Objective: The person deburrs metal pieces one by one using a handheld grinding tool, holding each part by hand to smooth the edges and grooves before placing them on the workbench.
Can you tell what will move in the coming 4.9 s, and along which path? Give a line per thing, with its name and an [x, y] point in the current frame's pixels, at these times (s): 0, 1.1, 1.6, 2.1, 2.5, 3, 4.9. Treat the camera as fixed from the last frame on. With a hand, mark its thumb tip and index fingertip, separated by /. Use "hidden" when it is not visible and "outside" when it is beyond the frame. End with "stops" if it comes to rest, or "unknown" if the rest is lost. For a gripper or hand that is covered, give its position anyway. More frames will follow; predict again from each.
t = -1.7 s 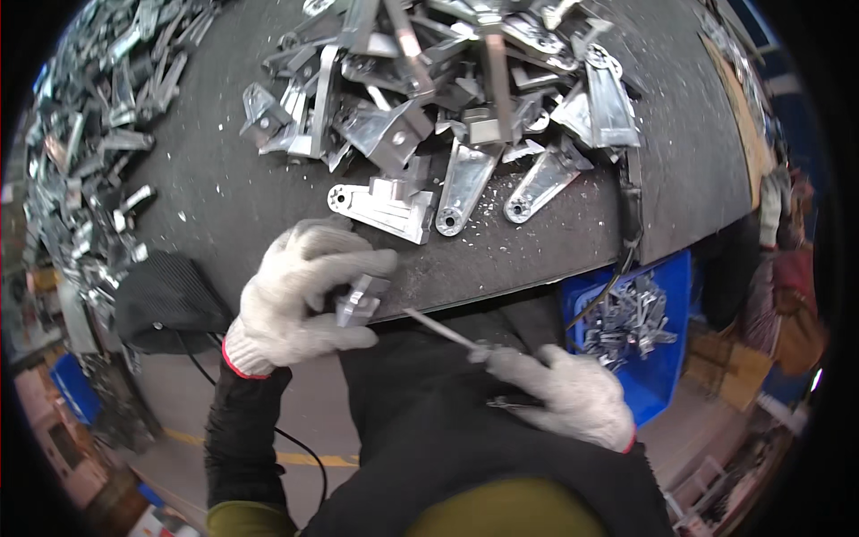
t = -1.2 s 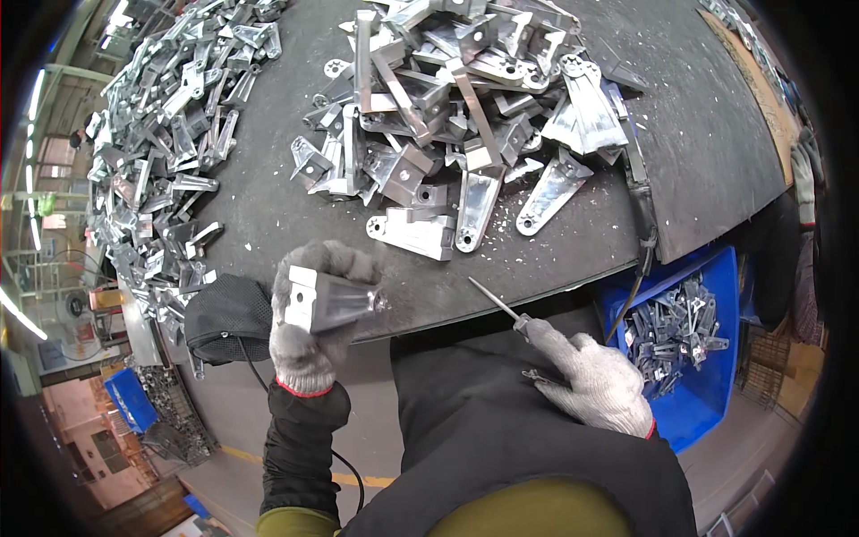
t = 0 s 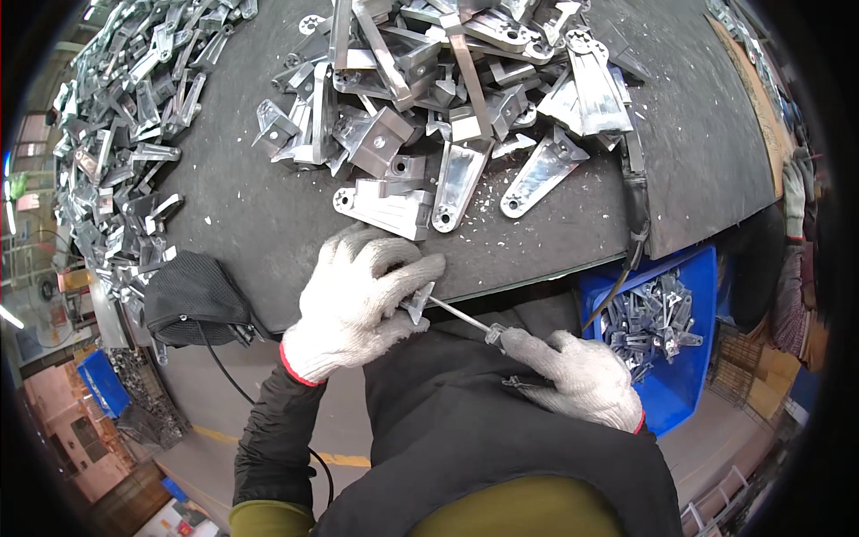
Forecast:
handheld deburring tool: [497, 334] [478, 320] [500, 293] [490, 245] [489, 240] [481, 247] [443, 339]
tapered metal bracket: [415, 299] [455, 305] [383, 198] [298, 209] stops
tapered metal bracket: [165, 209] [165, 209] [165, 209] [153, 180] [203, 207] [354, 285] [395, 334]
left hand: [413, 331]/[437, 263] [430, 328]/[453, 270] [393, 221]/[371, 133] [186, 199]/[186, 168] [167, 208]/[147, 173] [315, 292]/[282, 258] [386, 343]/[403, 285]
right hand: [519, 391]/[506, 340] [513, 380]/[488, 302] [522, 374]/[515, 277] [513, 324]/[507, 225] [516, 323]/[513, 230] [515, 326]/[503, 237] [473, 401]/[438, 344]

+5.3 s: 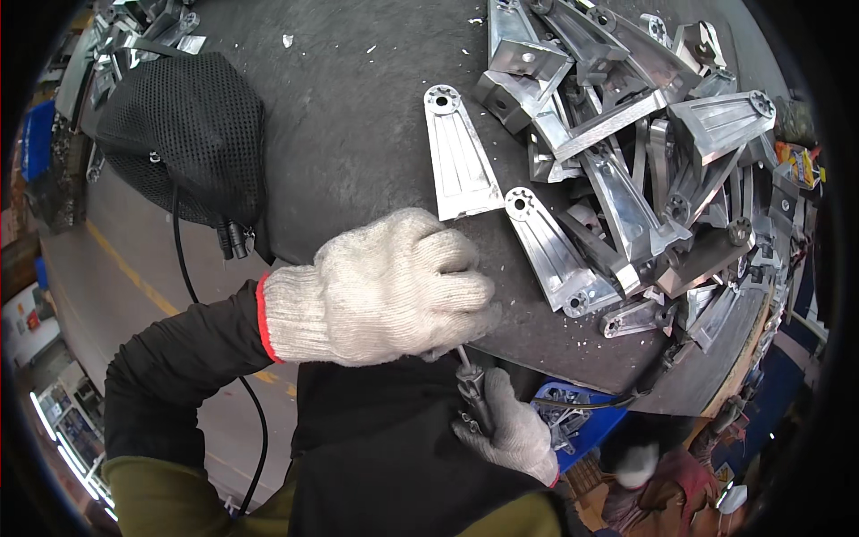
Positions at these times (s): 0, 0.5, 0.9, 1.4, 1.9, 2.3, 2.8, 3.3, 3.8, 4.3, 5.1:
handheld deburring tool: [470, 376] [476, 375] [473, 373] [497, 402] [510, 367] [491, 386] [465, 363] [511, 394] [675, 317] [701, 258] [614, 328]
tapered metal bracket: [438, 353] [442, 354] [437, 351] [454, 321] [466, 413] [456, 333] [453, 335] [514, 314] hidden hidden hidden
heap of metal brackets: [631, 154] [631, 154] [631, 154] [631, 154] [631, 154] [631, 154] [631, 154] [631, 154] [656, 161] [671, 135] [664, 190]
left hand: [428, 348]/[485, 314] [439, 347]/[492, 313] [430, 344]/[488, 316] [405, 341]/[491, 294] [448, 425]/[497, 294] [401, 335]/[486, 306] [414, 326]/[490, 303] [471, 312]/[536, 270] [513, 222]/[577, 103] [576, 159]/[628, 61] [717, 237]/[716, 227]
right hand: [454, 424]/[469, 374] [453, 414]/[492, 355] [463, 426]/[467, 374] [474, 456]/[502, 402] [479, 424]/[518, 371] [478, 438]/[499, 384] [477, 428]/[490, 350] [493, 458]/[528, 376] [617, 356]/[683, 316] [646, 276]/[717, 248] [549, 380]/[625, 325]

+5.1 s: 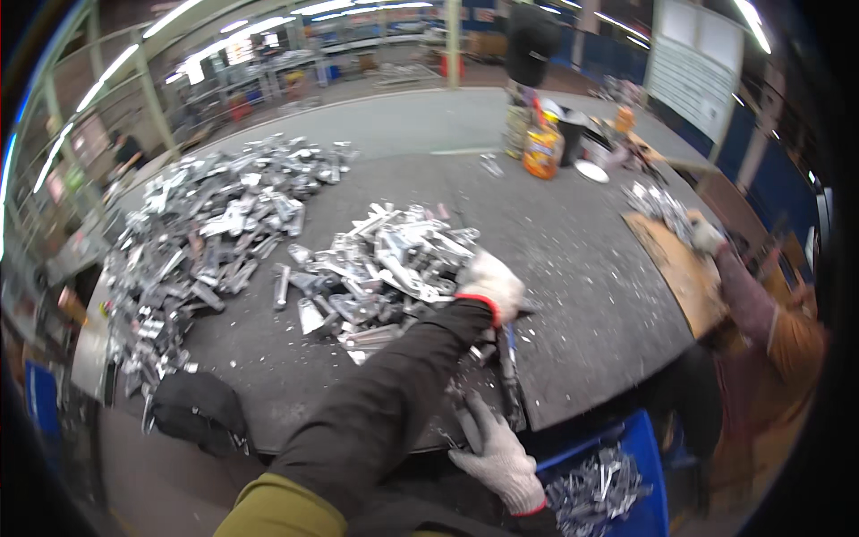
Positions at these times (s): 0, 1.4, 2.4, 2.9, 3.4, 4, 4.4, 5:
handheld deburring tool: [458, 401] [466, 409] [397, 475] [407, 476] [414, 476] [412, 475] [425, 480] [397, 474]
tapered metal bracket: hidden [240, 344] [347, 440] [351, 446] [357, 445] [355, 447] [360, 447] [339, 437]
left hand: [498, 291]/[496, 287] [243, 351]/[235, 342] [349, 467]/[360, 420] [350, 472]/[364, 424] [342, 461]/[365, 421] [351, 456]/[366, 421] [354, 459]/[366, 420] [344, 460]/[356, 416]
right hand: [449, 457]/[468, 394] [476, 462]/[482, 397] [419, 522]/[402, 478] [430, 519]/[407, 480] [428, 507]/[403, 486] [421, 508]/[399, 475] [433, 515]/[414, 482] [417, 517]/[389, 470]

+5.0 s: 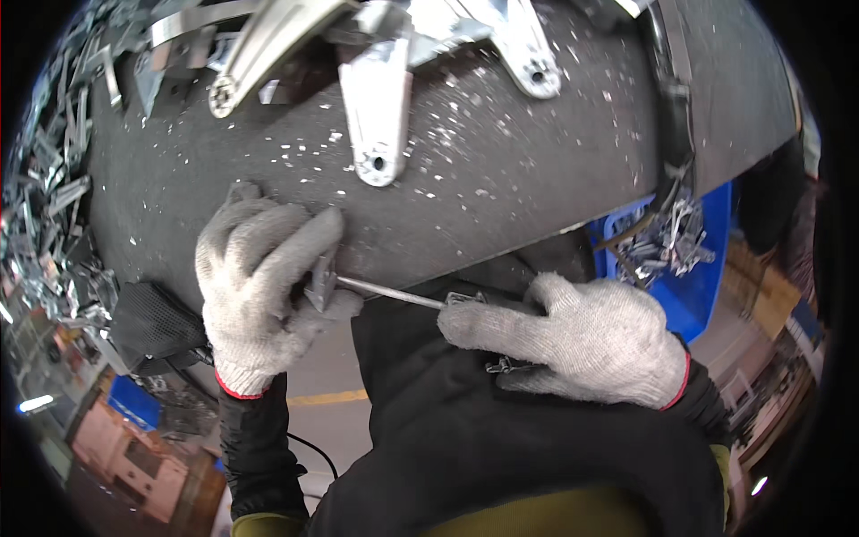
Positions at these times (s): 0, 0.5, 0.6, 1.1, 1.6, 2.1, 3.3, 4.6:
handheld deburring tool: [456, 305] [426, 300] [419, 296] [434, 282] [476, 291] [485, 294] [465, 290] [484, 284]
tapered metal bracket: [322, 279] [297, 275] [296, 278] [347, 285] [415, 292] [434, 299] [416, 265] [279, 231]
left hand: [354, 308]/[331, 222] [339, 306]/[292, 219] [340, 305]/[301, 221] [357, 306]/[349, 225] [364, 302]/[364, 233] [370, 292]/[372, 238] [369, 316]/[379, 246] [273, 243]/[248, 231]
right hand: [508, 376]/[444, 317] [502, 335]/[422, 317] [499, 332]/[417, 316] [479, 344]/[472, 286] [488, 359]/[471, 265] [492, 353]/[470, 295] [512, 338]/[438, 306] [506, 368]/[479, 291]

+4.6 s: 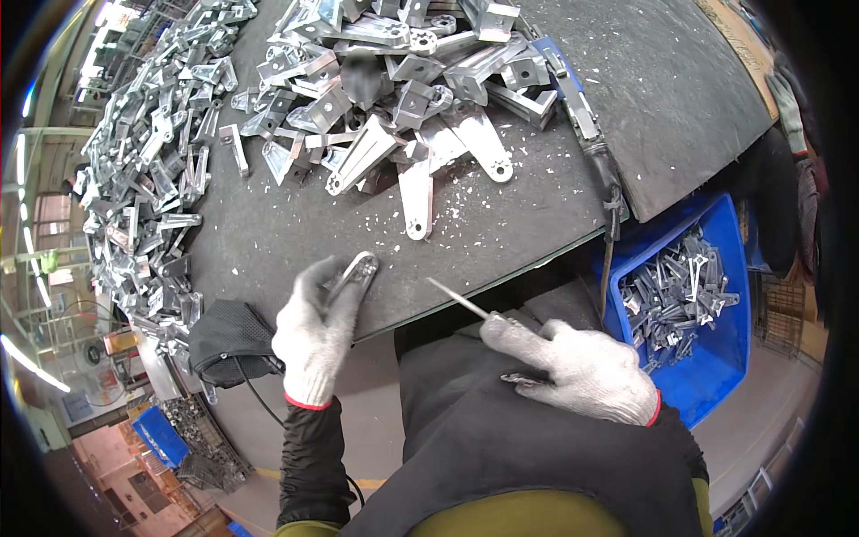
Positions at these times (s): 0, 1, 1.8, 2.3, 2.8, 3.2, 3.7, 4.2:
handheld deburring tool: [493, 320] [423, 306] [479, 301] [503, 295] [513, 294] [498, 301] [502, 301] [489, 325]
tapered metal bracket: [352, 282] [373, 281] [356, 283] [399, 98] stops
tapered metal bracket: hidden hidden hidden hidden [173, 266] [274, 250] [336, 286] [370, 300]
left hand: [347, 286]/[330, 278] [371, 301]/[361, 294] [353, 270]/[355, 291] [268, 129]/[250, 114] [176, 268]/[170, 267] [278, 252]/[263, 238] [349, 307]/[305, 268] [400, 344]/[370, 265]
right hand: [513, 389]/[490, 325] [461, 372]/[434, 289] [513, 367]/[483, 294] [524, 353]/[508, 268] [531, 335]/[506, 263] [531, 365]/[516, 282] [523, 360]/[506, 292] [519, 376]/[481, 321]

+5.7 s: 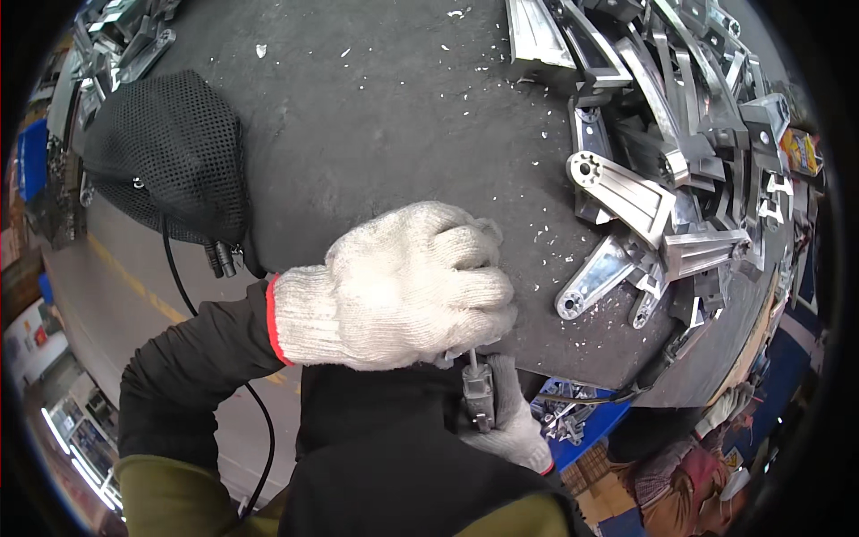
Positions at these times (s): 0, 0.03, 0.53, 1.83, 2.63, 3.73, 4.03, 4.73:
handheld deburring tool: [476, 377] [477, 375] [480, 373] [523, 372] [477, 376] [527, 395] [498, 386] [460, 346]
tapered metal bracket: [452, 357] [454, 356] [453, 351] [455, 333] [440, 300] [488, 312] [409, 246] [414, 268]
left hand: [443, 346]/[503, 316] [444, 345]/[502, 313] [448, 353]/[497, 317] [437, 376]/[503, 291] [407, 325]/[493, 291] [483, 334]/[544, 292] [398, 253]/[417, 193] [391, 266]/[404, 270]
right hand: [449, 435]/[469, 366] [447, 434]/[470, 364] [458, 425]/[466, 380] [483, 425]/[523, 378] [463, 432]/[483, 384] [490, 455]/[533, 385] [468, 445]/[508, 382] [438, 413]/[487, 336]

